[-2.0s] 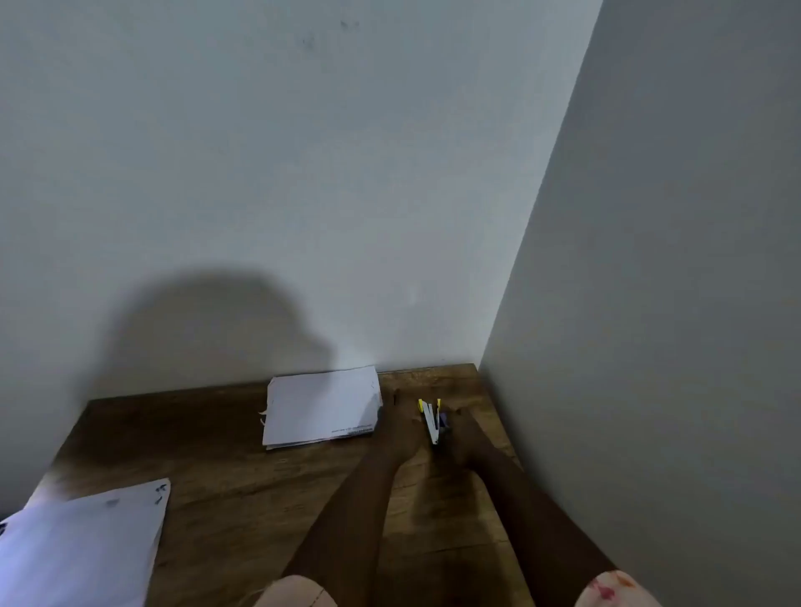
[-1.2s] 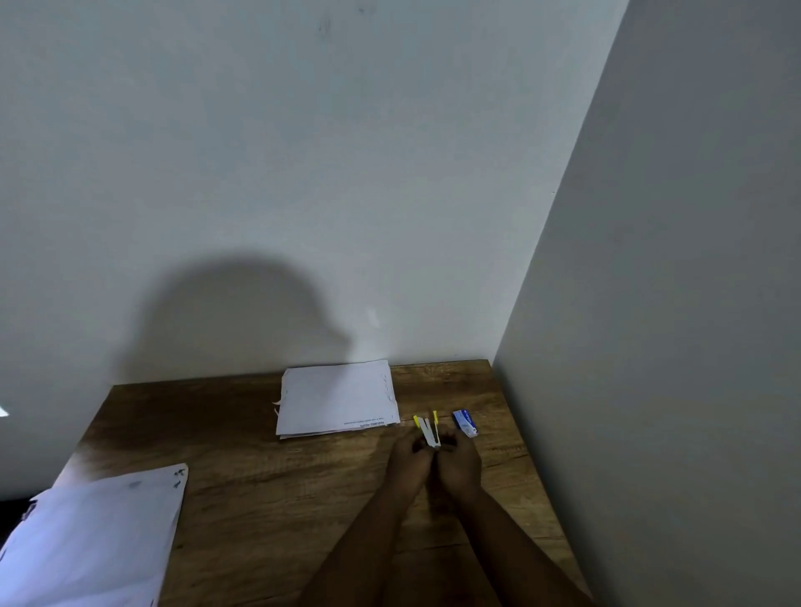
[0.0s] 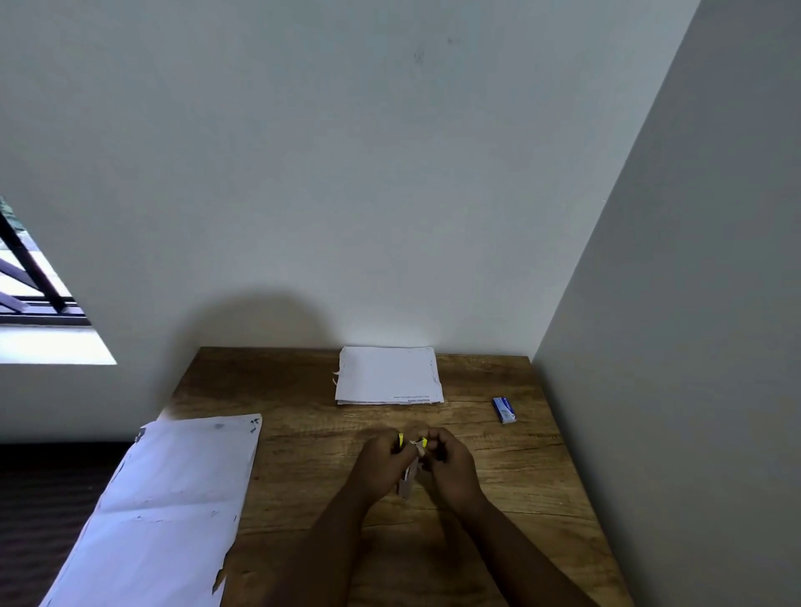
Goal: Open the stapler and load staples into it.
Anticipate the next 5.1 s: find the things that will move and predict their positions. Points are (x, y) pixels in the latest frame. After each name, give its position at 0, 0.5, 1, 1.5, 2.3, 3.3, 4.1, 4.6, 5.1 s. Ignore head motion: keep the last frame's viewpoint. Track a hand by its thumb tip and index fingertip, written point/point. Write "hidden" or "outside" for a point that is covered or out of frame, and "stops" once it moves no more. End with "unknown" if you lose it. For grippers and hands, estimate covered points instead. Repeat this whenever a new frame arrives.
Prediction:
yellow and white stapler: (411, 466) (417, 443) (396, 451) (395, 483) (412, 493) (416, 490) (412, 488) (408, 479) (413, 477)
left hand: (415, 446)/(407, 459) (416, 442)/(405, 435) (381, 432)/(381, 427) (402, 436)/(418, 451) (426, 451)/(443, 453) (427, 468)/(437, 467) (423, 470)/(430, 468) (418, 461)/(426, 460) (419, 458)/(424, 457)
right hand: (421, 453)/(415, 439) (427, 453)/(422, 443) (435, 444)/(440, 443) (436, 429)/(429, 453) (435, 440)/(430, 441) (433, 440)/(434, 431) (449, 450)/(444, 406) (450, 460)/(431, 411) (442, 459)/(421, 409)

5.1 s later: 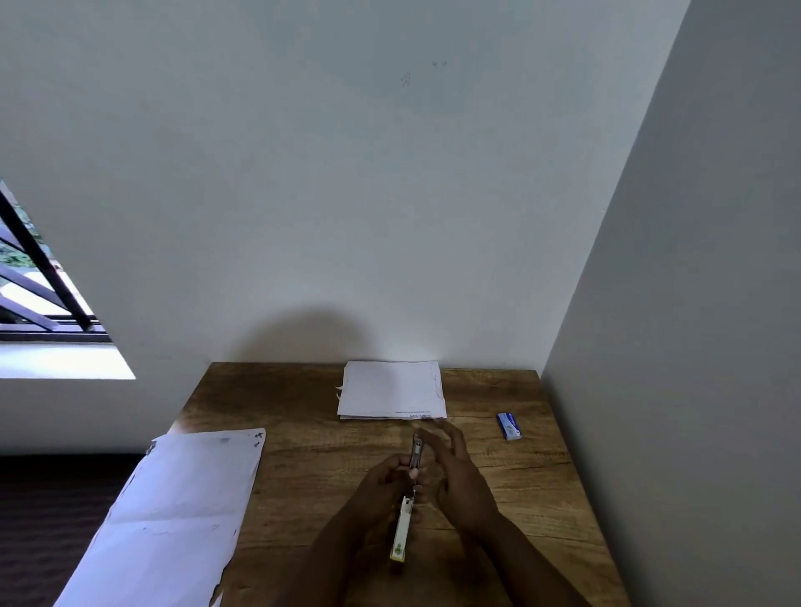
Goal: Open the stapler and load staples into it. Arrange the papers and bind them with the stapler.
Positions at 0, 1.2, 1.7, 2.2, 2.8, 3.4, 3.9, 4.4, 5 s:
yellow and white stapler: (409, 494) (407, 491) (424, 486) (434, 479) (410, 492) (410, 489) (409, 519) (383, 521) (383, 521)
left hand: (416, 475)/(422, 474) (418, 472)/(423, 471) (438, 468)/(433, 466) (448, 466)/(442, 460) (415, 468)/(415, 504) (415, 458)/(407, 497) (417, 527)/(418, 516) (434, 478)/(426, 487) (500, 428)/(495, 427)
right hand: (440, 476)/(418, 425) (441, 467)/(430, 462) (449, 468)/(436, 472) (452, 452)/(436, 459) (436, 477)/(426, 478) (439, 483)/(430, 486) (464, 487)/(465, 498) (495, 460)/(491, 471) (521, 422)/(520, 434)

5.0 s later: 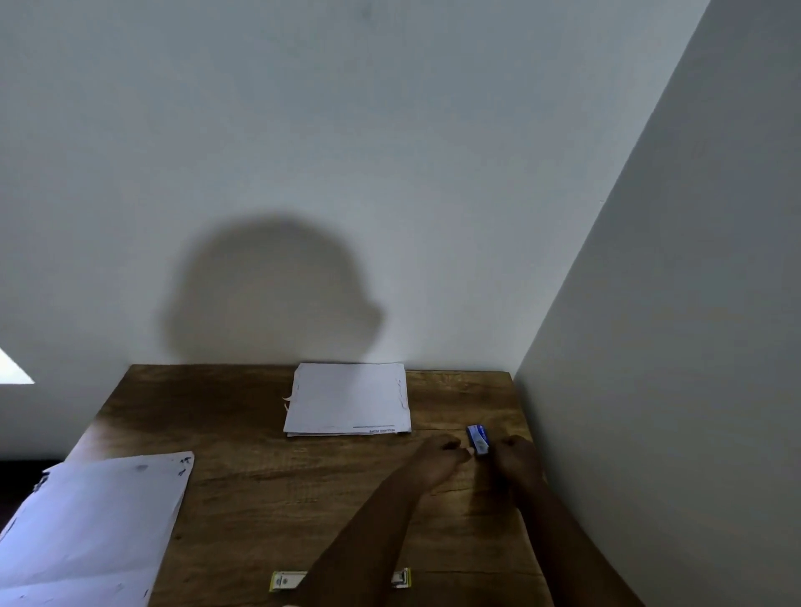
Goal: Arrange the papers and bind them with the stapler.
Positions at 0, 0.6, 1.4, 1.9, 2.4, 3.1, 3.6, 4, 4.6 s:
small blue staple box: (478, 439) (453, 446) (393, 483) (372, 476) (373, 478) (370, 476) (375, 474) stops
left hand: (471, 450)/(464, 444) (449, 450)/(446, 440) (398, 490)/(385, 480) (371, 476)/(365, 468) (379, 485)/(368, 472) (381, 485)/(371, 472) (384, 478)/(372, 467) (396, 491)/(374, 468) (387, 484)/(370, 466)
right hand: (493, 439)/(492, 451) (458, 452)/(460, 448) (406, 485)/(401, 488) (403, 501)/(401, 493) (424, 492)/(405, 488) (385, 502)/(378, 492) (412, 500)/(406, 500) (430, 505)/(412, 496) (417, 510)/(412, 501)

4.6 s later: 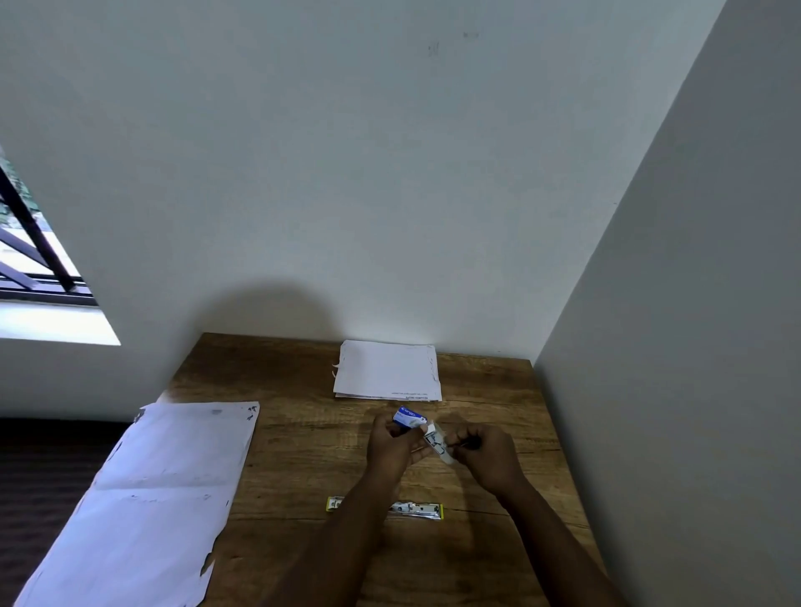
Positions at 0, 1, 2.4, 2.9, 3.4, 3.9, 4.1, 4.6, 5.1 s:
small blue staple box: (417, 424) (424, 421) (431, 425) (429, 425) (432, 429) (434, 429) (432, 429) (434, 424) (434, 421)
left hand: (427, 430)/(411, 418) (433, 424)/(419, 410) (442, 441)/(432, 421) (436, 443)/(428, 420) (443, 445)/(434, 425) (445, 445)/(435, 425) (442, 443)/(433, 425) (445, 431)/(438, 420) (444, 437)/(437, 418)
right hand: (452, 451)/(447, 444) (458, 441)/(453, 439) (462, 447)/(449, 436) (444, 444)/(449, 440) (447, 448)/(453, 447) (446, 451)/(455, 449) (452, 434)/(460, 438) (451, 441)/(462, 443) (449, 454)/(451, 438)

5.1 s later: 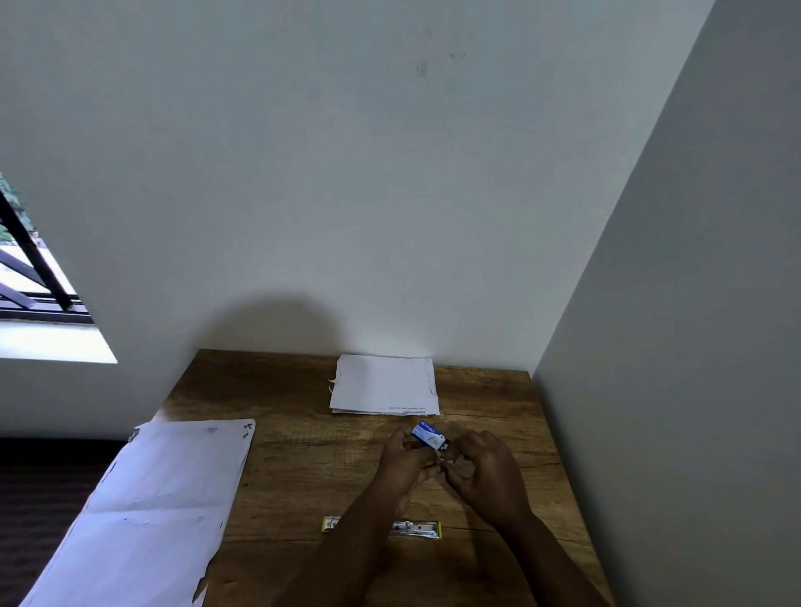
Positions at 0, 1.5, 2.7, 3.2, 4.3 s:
left hand: (440, 453)/(433, 434) (442, 470)/(439, 440) (432, 468)/(434, 441) (440, 468)/(437, 440) (427, 448)/(433, 440)
right hand: (445, 471)/(447, 454) (440, 471)/(435, 464) (494, 443)/(497, 439) (436, 478)/(436, 469) (450, 469)/(460, 464)

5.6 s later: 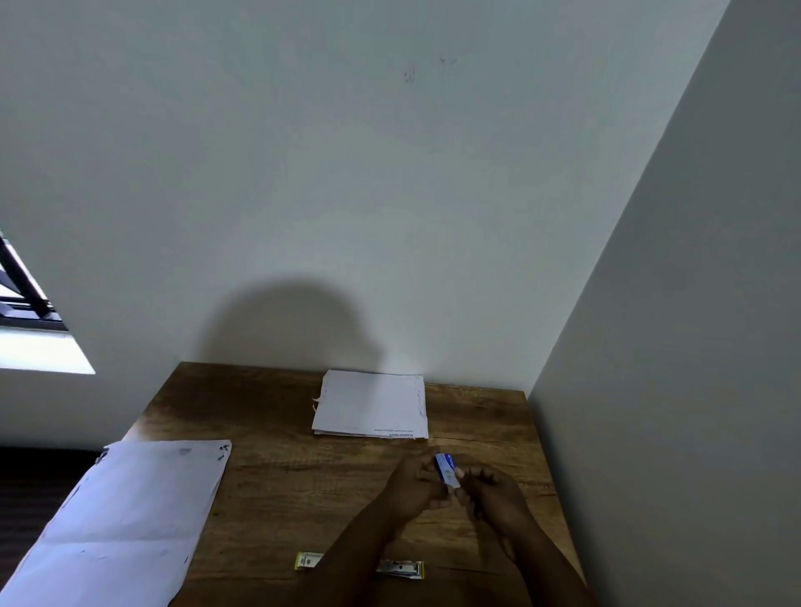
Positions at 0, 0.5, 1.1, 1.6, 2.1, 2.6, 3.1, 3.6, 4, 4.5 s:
yellow and white stapler: (384, 568) (384, 568) (384, 568) (371, 580) (364, 576) (320, 599) (347, 570) (337, 580) stops
small blue staple box: (447, 471) (496, 431) stops
strip of staples: hidden hidden (469, 447) hidden hidden hidden (418, 503) (399, 525) (385, 533) (382, 535)
left hand: (450, 491)/(455, 470) (472, 419)/(461, 458) (455, 445)/(454, 443) (379, 577)/(384, 557) (409, 526)/(395, 575) (364, 532)/(373, 555) (352, 564)/(362, 548) (354, 568)/(361, 547) (356, 566)/(366, 547) (362, 561)/(368, 543)
right hand: (455, 475)/(452, 479) (499, 430)/(498, 447) (458, 454)/(456, 452) (418, 575)/(411, 567) (400, 550)/(400, 536) (402, 542)/(408, 535) (432, 525)/(418, 515) (385, 540)/(397, 532) (386, 543)/(384, 534) (388, 535)/(386, 528)

